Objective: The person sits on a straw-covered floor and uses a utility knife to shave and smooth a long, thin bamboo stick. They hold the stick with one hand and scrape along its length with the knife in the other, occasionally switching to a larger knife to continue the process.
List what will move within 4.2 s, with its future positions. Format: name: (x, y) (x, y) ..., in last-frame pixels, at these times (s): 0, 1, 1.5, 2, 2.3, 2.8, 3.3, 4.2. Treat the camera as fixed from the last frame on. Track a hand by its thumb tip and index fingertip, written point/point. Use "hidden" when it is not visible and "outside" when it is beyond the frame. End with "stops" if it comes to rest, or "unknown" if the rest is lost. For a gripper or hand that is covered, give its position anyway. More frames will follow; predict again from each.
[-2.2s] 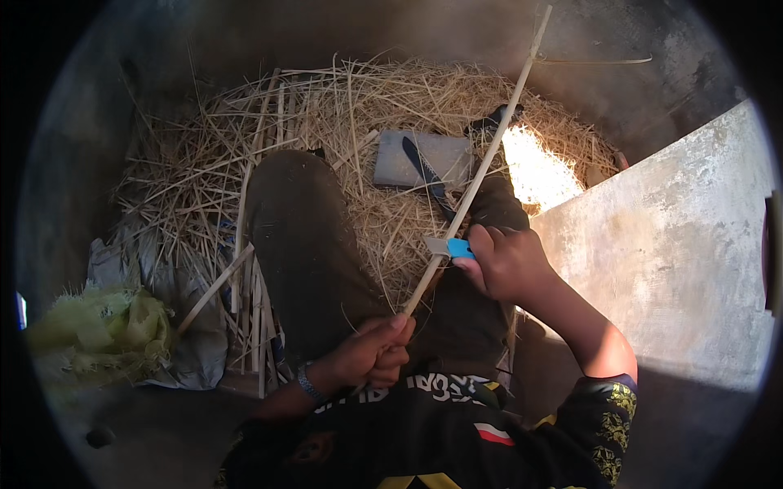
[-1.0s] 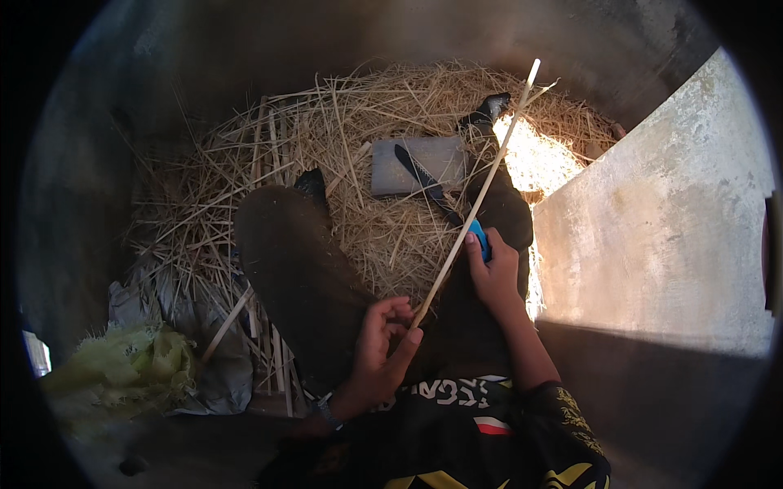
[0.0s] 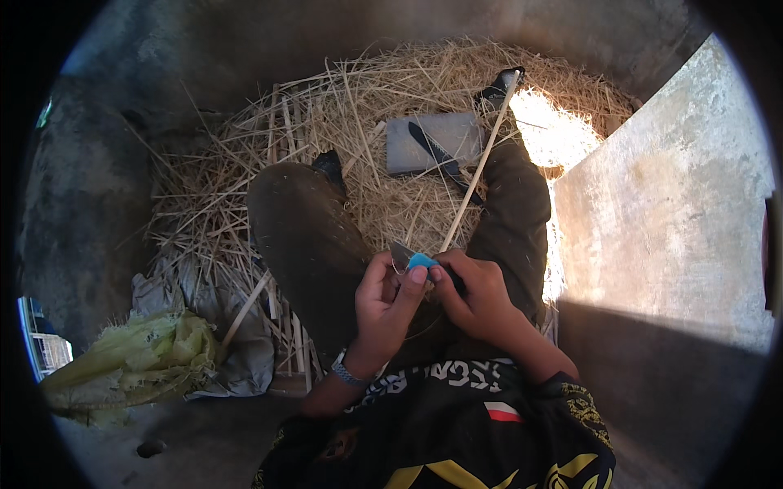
blue utility knife: (423, 263) (424, 264) (424, 265) (425, 265) (420, 266) (415, 271) (414, 268) (439, 279)
left hand: (418, 269)/(415, 258) (402, 264)/(405, 266) (384, 270)/(380, 258) (403, 261)/(402, 257) (393, 262)/(396, 259) (385, 265)/(388, 263) (386, 265)/(388, 268) (439, 283)/(429, 258)
right hand: (435, 274)/(437, 270) (435, 276)/(445, 264) (433, 274)/(442, 267) (434, 274)/(442, 267) (431, 276)/(438, 269) (428, 280)/(440, 278) (433, 276)/(452, 281) (455, 288)/(466, 266)

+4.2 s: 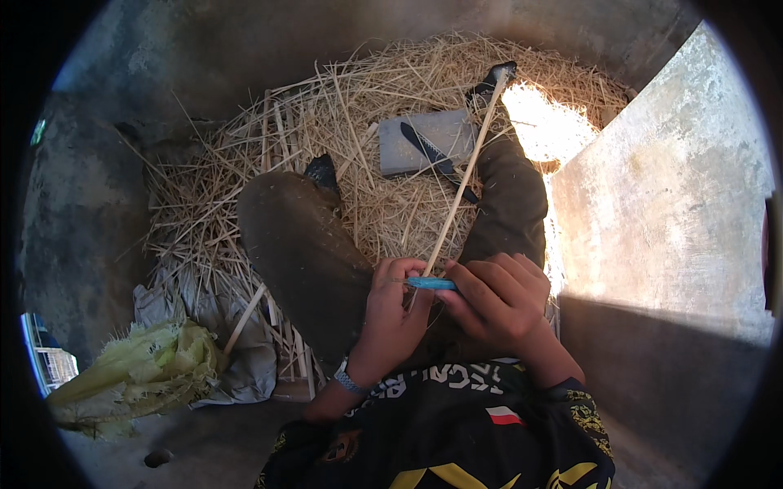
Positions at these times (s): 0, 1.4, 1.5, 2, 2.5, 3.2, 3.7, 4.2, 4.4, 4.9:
long thin bamboo stick: (455, 205) (475, 182) (468, 176) (436, 171) (464, 160) (427, 173) (446, 171) (406, 147) (390, 139) (441, 143)
blue utility knife: (431, 284) (501, 221) (488, 242) (444, 238) (500, 117) (454, 136) (448, 262) (423, 238) (414, 227) (448, 219)
left hand: (433, 286)/(422, 261) (430, 294)/(431, 314) (427, 290)/(429, 311) (418, 281)/(424, 301) (431, 283)/(432, 303) (415, 282)/(423, 301) (419, 284)/(428, 301) (399, 270)/(410, 289) (391, 265)/(405, 283) (409, 281)/(418, 298)
right hand: (447, 291)/(457, 269) (472, 220)/(473, 227) (465, 246)/(474, 252) (446, 204)/(459, 227) (503, 108)/(513, 133) (460, 125)/(476, 147) (447, 228)/(468, 246) (420, 199)/(437, 216) (415, 185)/(431, 203) (442, 197)/(458, 210)

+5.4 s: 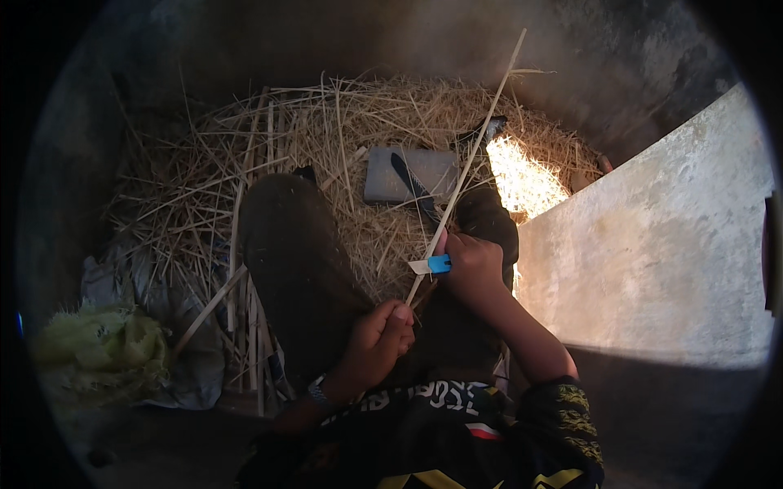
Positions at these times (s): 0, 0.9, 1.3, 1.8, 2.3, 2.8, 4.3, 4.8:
long thin bamboo stick: (456, 192) (438, 204) (446, 192) (428, 214) (464, 207) (458, 218) (483, 204) (479, 206)
blue utility knife: (439, 264) (431, 259) (465, 189) (446, 201) (510, 104) (484, 213) (537, 115) (454, 280)
left hand: (404, 307)/(408, 325) (406, 311)/(407, 328) (401, 315)/(404, 332) (406, 317)/(406, 328) (415, 323)/(413, 337) (412, 311)/(417, 327) (418, 326)/(414, 346) (423, 318)/(415, 343)
right hand: (442, 231)/(452, 252) (436, 230)/(449, 254) (469, 177)/(476, 199) (455, 181)/(466, 205) (517, 117)/(518, 122) (476, 195)/(491, 221) (529, 122)/(535, 136) (458, 249)/(468, 272)

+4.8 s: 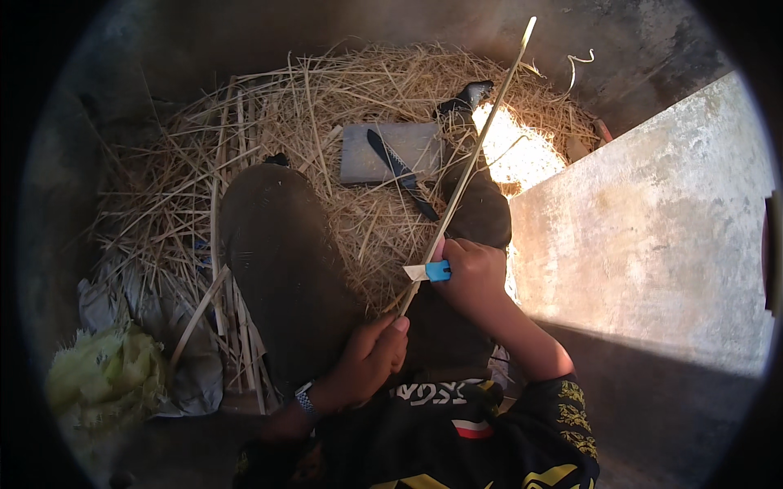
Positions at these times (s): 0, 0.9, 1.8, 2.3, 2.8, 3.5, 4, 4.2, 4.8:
long thin bamboo stick: (460, 187) (453, 180) (464, 187) (467, 192) (471, 184) (471, 179) (487, 170) (468, 178) (490, 171)
blue utility knife: (437, 271) (492, 87) (478, 184) (477, 185) (527, 91) (446, 254) (534, 95) (472, 210) (543, 75)
left hand: (403, 319)/(395, 346) (400, 329)/(394, 349) (409, 318)/(412, 345) (408, 321)/(410, 351) (402, 322)/(404, 342) (398, 317)/(396, 340) (401, 326)/(396, 350) (393, 323)/(389, 349) (401, 330)/(397, 353)
right hand: (440, 236)/(453, 262) (501, 94)/(504, 105) (477, 173)/(488, 192) (475, 183)/(480, 196) (518, 104)/(522, 113) (450, 225)/(459, 247) (520, 104)/(530, 115) (463, 201)/(475, 200) (533, 89)/(541, 99)

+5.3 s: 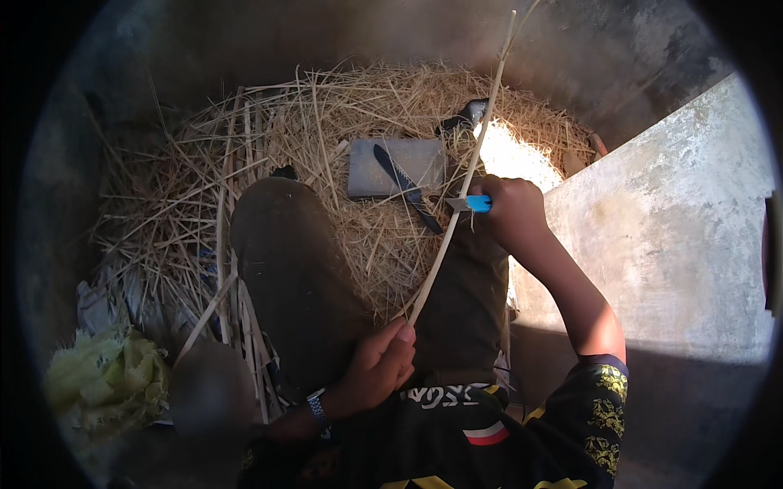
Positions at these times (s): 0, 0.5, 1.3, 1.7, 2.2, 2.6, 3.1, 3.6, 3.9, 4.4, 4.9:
long thin bamboo stick: (465, 189) (480, 175) (477, 188) (398, 156) (244, 128) (206, 69) outside (142, 82) (134, 132) (223, 30) (257, 11)
blue utility knife: (478, 204) (522, 94) (518, 104) (460, 170) (378, 251) stops
large black knife: (406, 187) (406, 187) (406, 187) (406, 187) (392, 178) (387, 185) (419, 217) (469, 172) (467, 141) (521, 100) (384, 179)
left hand: (408, 328)/(405, 353) (411, 331)/(410, 352) (406, 332)/(401, 350) (361, 260)/(367, 232) (243, 96)/(248, 77) (174, 45)/(182, 17) outside unknown
right hand: (475, 199)/(481, 197) (521, 107)/(528, 116) (522, 117)/(522, 123) (436, 175)/(446, 189) (387, 216)/(400, 213) (388, 220)/(396, 224) (432, 233)/(440, 229) (485, 209)/(490, 215) (482, 200)/(479, 211) (495, 200)/(479, 208) (388, 202)/(395, 215)

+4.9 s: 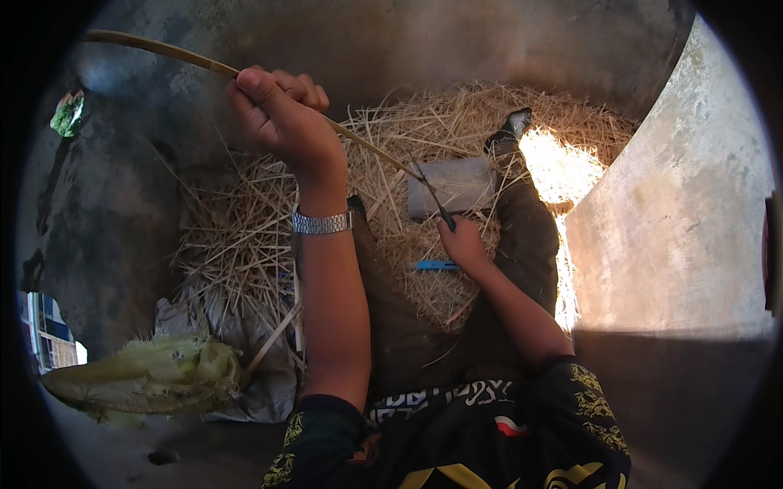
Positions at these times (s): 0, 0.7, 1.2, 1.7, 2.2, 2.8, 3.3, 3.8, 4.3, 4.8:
long thin bamboo stick: (281, 94) (281, 98) (300, 99) (275, 111) (283, 110) (297, 108) (298, 104) (307, 104) (314, 105) (306, 103)
large black knife: (436, 199) (435, 194) (424, 188) (450, 148) (450, 178) (456, 182) (454, 178) (451, 203) (468, 159) (512, 118)
left hand: (242, 72)/(274, 83) (222, 69)/(255, 73) (234, 69)/(271, 70) (193, 99)/(253, 108) (202, 91)/(262, 102) (205, 91)/(267, 104) (216, 81)/(277, 100) (211, 86)/(277, 101) (217, 84)/(284, 100) (223, 82)/(289, 102)
right hand: (439, 219)/(449, 230) (442, 216)/(449, 231) (439, 227)/(445, 234) (451, 197)/(456, 212) (454, 209)/(459, 223) (456, 210)/(459, 227) (453, 208)/(458, 221) (454, 214)/(461, 222) (465, 209)/(464, 220) (479, 196)/(474, 209)

